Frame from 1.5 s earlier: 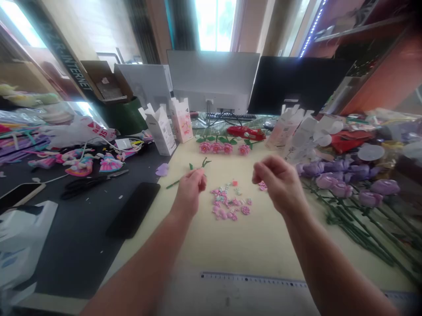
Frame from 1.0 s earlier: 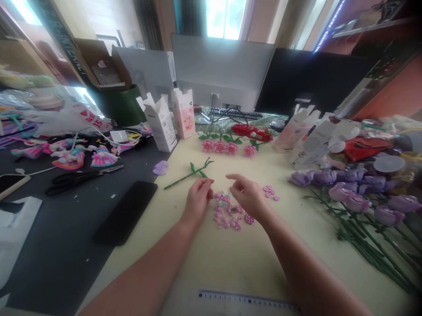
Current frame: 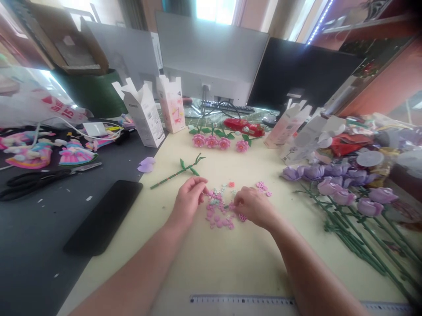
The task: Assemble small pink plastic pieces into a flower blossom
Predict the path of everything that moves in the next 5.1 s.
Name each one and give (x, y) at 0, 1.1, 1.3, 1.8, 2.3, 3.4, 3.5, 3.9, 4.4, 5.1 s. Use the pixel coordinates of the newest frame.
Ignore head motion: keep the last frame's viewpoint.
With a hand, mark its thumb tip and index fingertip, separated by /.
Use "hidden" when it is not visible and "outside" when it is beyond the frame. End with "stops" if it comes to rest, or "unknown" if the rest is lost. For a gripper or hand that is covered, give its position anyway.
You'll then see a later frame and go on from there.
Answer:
small pink plastic blossom piece: (207, 183) (211, 186) (208, 185) (209, 184) (208, 184) (209, 185) (209, 185) (209, 186) (211, 188) (220, 195)
tiny pink plastic petal: hidden hidden hidden hidden hidden hidden hidden hidden (219, 204) (223, 196)
left hand: (205, 184)/(207, 183) (207, 182)/(210, 187) (204, 180)/(207, 185) (204, 180)/(208, 186) (205, 181)/(209, 186) (206, 182)/(210, 188) (206, 182)/(210, 188) (207, 182)/(210, 188) (209, 185)/(212, 189) (220, 193)/(221, 203)
right hand: (239, 207)/(237, 209) (243, 192)/(252, 198) (236, 195)/(243, 199) (231, 205)/(228, 208) (229, 206)/(225, 209) (226, 209)/(228, 212) (226, 209)/(227, 213) (226, 209)/(228, 213) (226, 207)/(227, 212) (227, 196)/(224, 202)

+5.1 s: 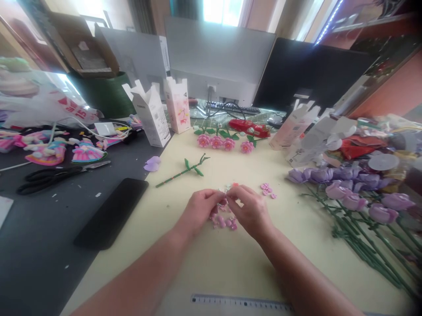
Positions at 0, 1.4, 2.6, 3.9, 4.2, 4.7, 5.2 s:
left hand: (224, 193)/(225, 204) (225, 192)/(226, 194) (225, 195)/(228, 196) (225, 197)/(229, 201) (225, 198)/(229, 199) (227, 198)/(230, 202) (227, 196)/(228, 198)

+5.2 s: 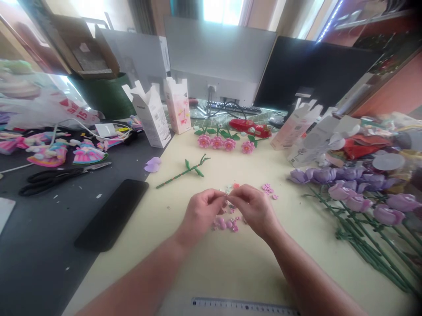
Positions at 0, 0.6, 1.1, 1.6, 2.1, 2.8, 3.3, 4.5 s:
small pink plastic blossom piece: (226, 196) (227, 197) (219, 190) (219, 190) (219, 191) (222, 192) stops
left hand: (228, 197)/(229, 199) (228, 197)/(228, 203) (219, 190)/(219, 193) (219, 190)/(219, 194) (219, 191)/(220, 195) (222, 193)/(222, 195) stops
right hand: (230, 197)/(231, 202) (228, 198)/(234, 204) (239, 200)/(235, 205) (244, 207)/(240, 215) (237, 209)/(239, 214) (241, 208)/(242, 216) (242, 209)/(239, 215) (241, 208)/(239, 214)

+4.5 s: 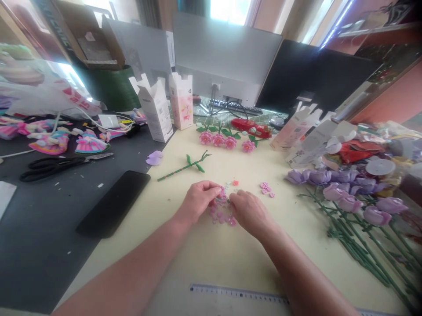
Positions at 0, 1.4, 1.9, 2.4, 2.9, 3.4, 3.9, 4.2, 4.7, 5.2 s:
left hand: (221, 189)/(222, 192) (226, 187)/(227, 189) (227, 189)/(226, 189) (227, 189)/(229, 191) (228, 191)/(229, 194) (227, 191)/(229, 195) (225, 188)/(228, 192) (226, 188)/(229, 191) (229, 191)/(231, 191) (229, 190)/(229, 194)
right hand: (239, 204)/(237, 209) (230, 189)/(233, 191) (228, 190)/(230, 193) (227, 190)/(230, 193) (228, 191)/(232, 196) (227, 191)/(231, 197) (230, 188)/(230, 193) (228, 190)/(231, 192) (231, 191)/(231, 195) (231, 192)/(228, 194)

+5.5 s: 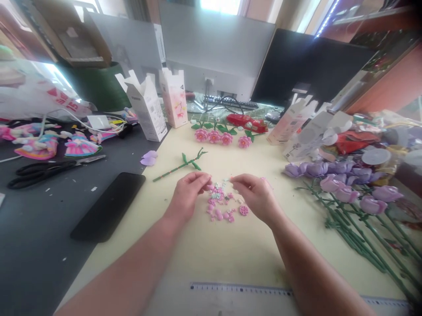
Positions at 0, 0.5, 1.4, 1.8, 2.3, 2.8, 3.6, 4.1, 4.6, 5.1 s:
small pink plastic blossom piece: (211, 178) (203, 174) (206, 177) (208, 182) (213, 184) (212, 184) (218, 185) stops
left hand: (209, 176)/(210, 178) (203, 173)/(203, 174) (204, 176)/(206, 179) (206, 180)/(207, 185) (213, 184)/(214, 190) (212, 183)/(213, 189) (218, 184)/(217, 185) (218, 184)/(218, 180) (217, 185)/(218, 183) (221, 185)/(221, 185)
right hand: (236, 184)/(231, 185) (229, 190)/(220, 191) (215, 200)/(209, 188) (222, 193)/(217, 188) (220, 192)/(216, 193) (222, 194)/(219, 198) (225, 188)/(226, 188) (224, 187)/(222, 185) (220, 188)/(224, 191) (221, 187)/(225, 191)

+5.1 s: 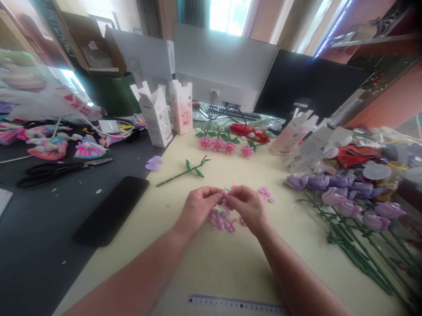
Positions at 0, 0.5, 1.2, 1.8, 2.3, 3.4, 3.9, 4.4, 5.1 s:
small pink plastic blossom piece: (224, 193) (223, 195) (225, 198) (226, 195) (274, 191) hidden (270, 194) stops
small pink plastic piece: hidden hidden hidden hidden hidden hidden (226, 198) (227, 195) (216, 189)
left hand: (224, 193)/(224, 193) (224, 194)/(223, 195) (225, 196)/(225, 198) (227, 196)/(226, 199) (218, 188)/(217, 190) (211, 182)/(207, 200) (212, 183)/(211, 199) (229, 198)/(228, 197) (217, 187)/(216, 190)
right hand: (224, 195)/(229, 200) (224, 196)/(226, 198) (227, 198)/(228, 201) (225, 198)/(226, 197) (277, 188)/(275, 189) (243, 194)/(236, 194) (231, 202)/(228, 205) (229, 198)/(229, 198) (239, 207)/(236, 210)

